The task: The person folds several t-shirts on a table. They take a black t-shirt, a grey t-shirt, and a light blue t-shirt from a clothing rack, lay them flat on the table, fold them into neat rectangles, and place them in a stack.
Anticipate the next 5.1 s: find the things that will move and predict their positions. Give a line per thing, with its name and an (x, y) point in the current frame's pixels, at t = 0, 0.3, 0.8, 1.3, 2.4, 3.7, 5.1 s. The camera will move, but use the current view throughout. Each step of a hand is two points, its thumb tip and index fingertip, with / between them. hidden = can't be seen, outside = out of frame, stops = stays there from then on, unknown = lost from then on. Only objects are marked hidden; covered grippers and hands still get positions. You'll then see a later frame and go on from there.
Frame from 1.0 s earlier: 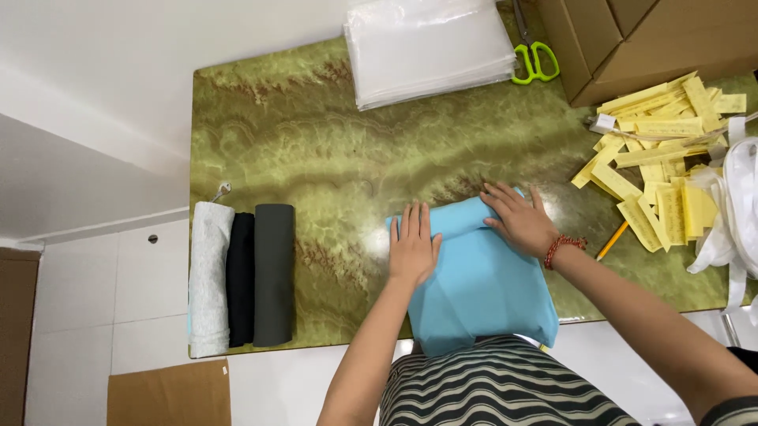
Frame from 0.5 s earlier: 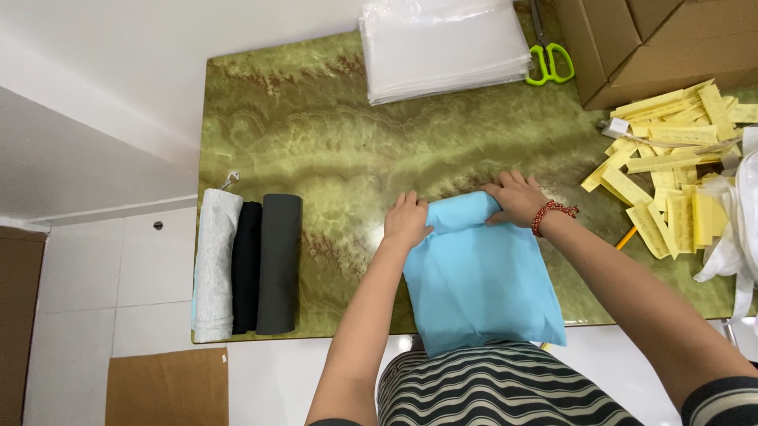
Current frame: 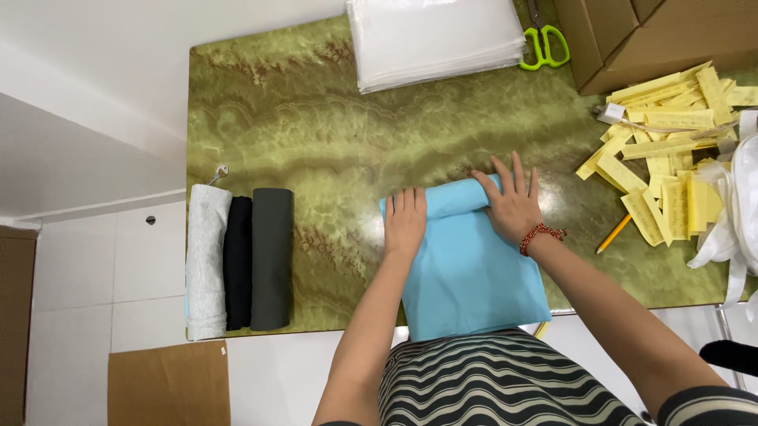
light blue t-shirt: (470, 257) (471, 259) (466, 259) (470, 265) (444, 240) (443, 245) (427, 237)
left hand: (417, 201)/(418, 188) (443, 226)/(422, 188) (432, 239)/(423, 193) (443, 239)/(441, 218) (421, 214)/(427, 196) (429, 248)/(425, 220) (414, 253)/(391, 224)
right hand: (485, 206)/(475, 171) (461, 207)/(473, 182) (463, 224)/(453, 193) (455, 240)/(458, 204) (438, 229)/(445, 191) (453, 244)/(454, 204) (444, 249)/(433, 215)

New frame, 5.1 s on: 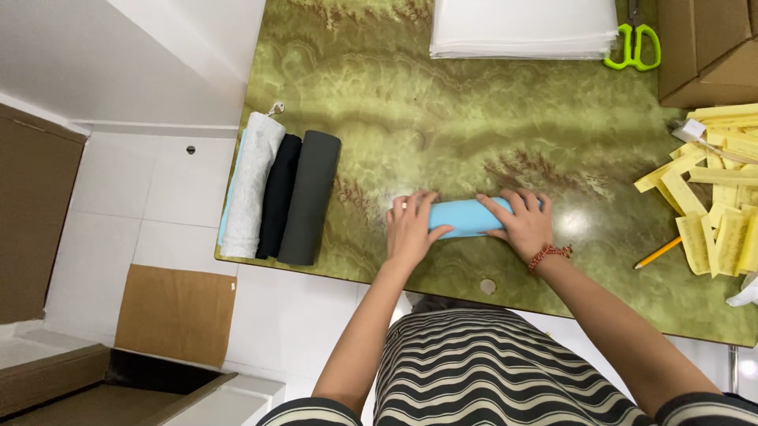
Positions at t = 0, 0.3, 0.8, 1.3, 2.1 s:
light blue t-shirt: (467, 217) (439, 204) (450, 214) (387, 195) (283, 180)
left hand: (450, 229)/(434, 196) (421, 216)/(395, 187) (419, 242)/(402, 210) (365, 246)/(336, 214) (289, 230)/(255, 218)
right hand: (481, 233)/(479, 196) (450, 221)/(448, 181) (477, 224)/(486, 186) (412, 181)/(417, 147) (287, 146)/(298, 118)

